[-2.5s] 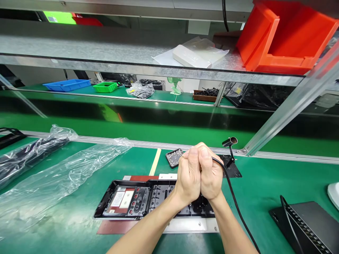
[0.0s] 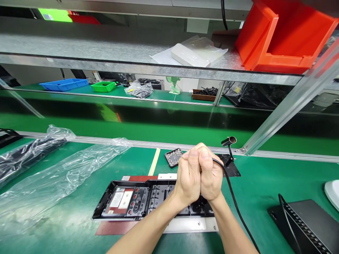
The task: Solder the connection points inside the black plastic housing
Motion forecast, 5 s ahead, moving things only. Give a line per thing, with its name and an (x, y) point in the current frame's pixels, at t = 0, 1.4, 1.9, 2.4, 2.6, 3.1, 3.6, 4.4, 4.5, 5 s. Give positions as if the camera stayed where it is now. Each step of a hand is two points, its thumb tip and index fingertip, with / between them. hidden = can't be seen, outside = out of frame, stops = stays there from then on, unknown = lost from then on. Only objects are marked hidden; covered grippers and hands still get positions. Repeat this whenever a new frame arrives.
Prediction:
corded soldering iron with yellow handle: (200, 171) (188, 171) (189, 173) (188, 174) (187, 175) (189, 176) (187, 176) (184, 175) stops
left hand: (194, 151)/(204, 163) (157, 184)/(161, 177) (165, 223)/(162, 181) stops
right hand: (202, 151)/(184, 160) (202, 149)/(188, 163) (203, 152)/(192, 168) (206, 154)/(191, 169) (205, 155)/(191, 170) (209, 156)/(190, 171) (206, 157)/(190, 172) (201, 156)/(188, 172) stops

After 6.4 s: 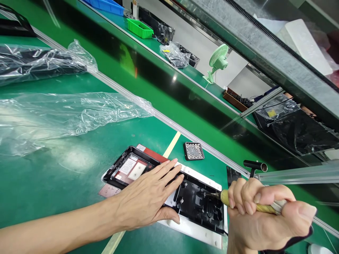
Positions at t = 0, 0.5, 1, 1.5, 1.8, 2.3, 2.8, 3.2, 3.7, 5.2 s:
right hand: (298, 200)/(263, 207) (300, 199)/(262, 204) (293, 198)/(265, 203) (294, 199)/(266, 205) (294, 199)/(265, 204) (291, 198)/(265, 204) (292, 199)/(264, 204) (293, 200)/(264, 205) (289, 199)/(262, 205) (296, 203)/(266, 208)

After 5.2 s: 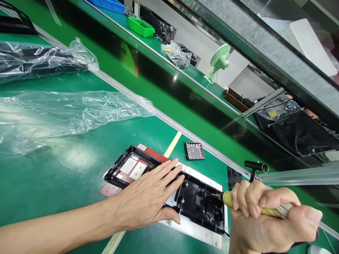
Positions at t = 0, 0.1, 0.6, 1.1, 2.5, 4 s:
corded soldering iron with yellow handle: (249, 205) (249, 205) (249, 205) (247, 204) (239, 215) (233, 208)
left hand: (181, 224)/(184, 177) (181, 224)/(184, 177) (181, 224)/(184, 177) (181, 225)/(184, 177) (177, 232)/(179, 169) (234, 245)/(221, 186)
right hand: (300, 205)/(269, 210) (296, 204)/(268, 210) (294, 203)/(267, 209) (292, 202)/(267, 209) (299, 201)/(275, 226) (258, 207)/(218, 190)

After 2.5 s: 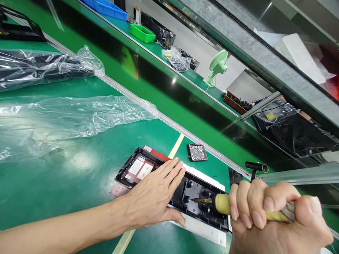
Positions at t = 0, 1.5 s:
corded soldering iron with yellow handle: (244, 207) (239, 200)
left hand: (185, 229)/(184, 170) (243, 227)/(226, 183)
right hand: (295, 193)/(276, 214) (261, 198)/(227, 185)

